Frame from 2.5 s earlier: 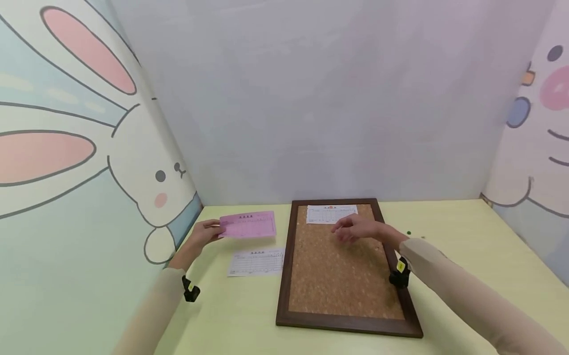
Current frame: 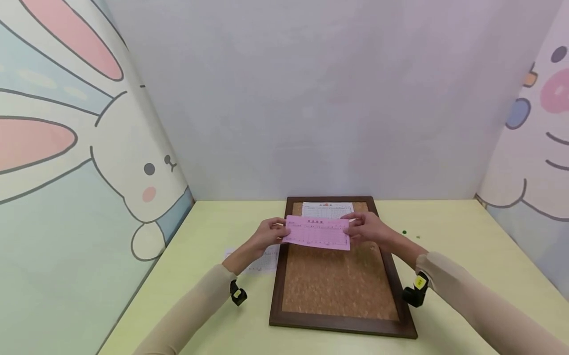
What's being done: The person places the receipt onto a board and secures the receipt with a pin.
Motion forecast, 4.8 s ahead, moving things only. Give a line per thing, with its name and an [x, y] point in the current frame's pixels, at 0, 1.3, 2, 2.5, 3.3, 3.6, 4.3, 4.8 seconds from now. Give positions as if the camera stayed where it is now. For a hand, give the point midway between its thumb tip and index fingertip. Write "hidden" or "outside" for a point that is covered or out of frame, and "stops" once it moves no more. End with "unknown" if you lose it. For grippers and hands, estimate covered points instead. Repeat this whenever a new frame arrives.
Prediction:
pink receipt: [317, 233] [328, 237] stops
left hand: [290, 230] [300, 236] [301, 232] [301, 229] [307, 237] stops
right hand: [345, 227] [356, 234] [357, 233] [357, 229] [359, 228] [358, 232] stops

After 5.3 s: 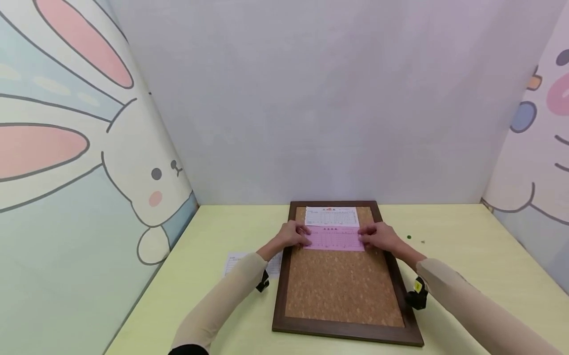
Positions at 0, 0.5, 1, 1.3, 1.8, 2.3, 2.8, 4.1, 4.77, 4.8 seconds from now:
green pin: [409, 237] [409, 237] [409, 237] [408, 235] [403, 235] [365, 225] [336, 228] stops
right hand: [362, 239] [392, 222] [417, 235] [412, 239] [407, 237] [369, 228] [338, 230] stops

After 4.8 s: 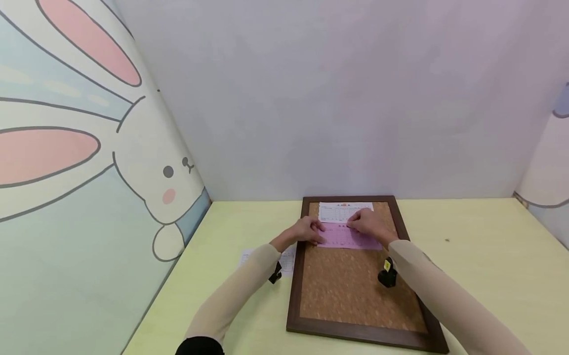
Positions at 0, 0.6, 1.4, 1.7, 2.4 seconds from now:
left hand: [326, 239] [326, 239] [326, 239] [326, 239] [299, 241]
right hand: [352, 228] [353, 226] [352, 227] [353, 229] [369, 236]

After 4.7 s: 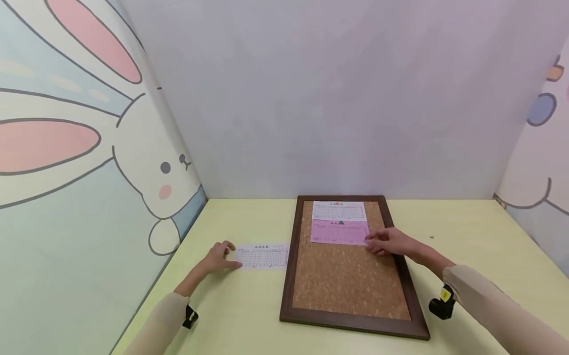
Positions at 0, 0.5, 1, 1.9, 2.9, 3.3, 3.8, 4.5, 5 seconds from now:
white receipt: [261, 256] [260, 256] [259, 255] [249, 249] [277, 222] [293, 224] [300, 224] [309, 231] [315, 237]
left hand: [235, 261] [236, 260] [236, 261] [221, 252] [247, 228] [264, 228] [271, 229] [280, 236] [286, 242]
right hand: [371, 245] [370, 246] [370, 246] [371, 246] [355, 237] [348, 236] [338, 234] [343, 232] [345, 236]

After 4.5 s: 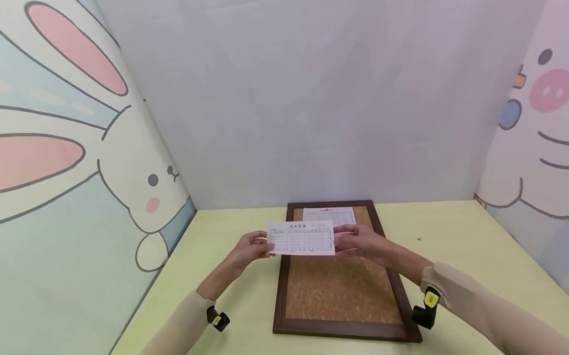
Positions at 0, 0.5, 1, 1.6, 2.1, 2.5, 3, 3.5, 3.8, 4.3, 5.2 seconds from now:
white receipt: [300, 238] [307, 244] [323, 252] [330, 258] [329, 255] stops
left hand: [272, 245] [278, 251] [292, 259] [299, 261] [298, 258] [298, 255] stops
right hand: [334, 238] [336, 241] [353, 250] [361, 257] [362, 254] stops

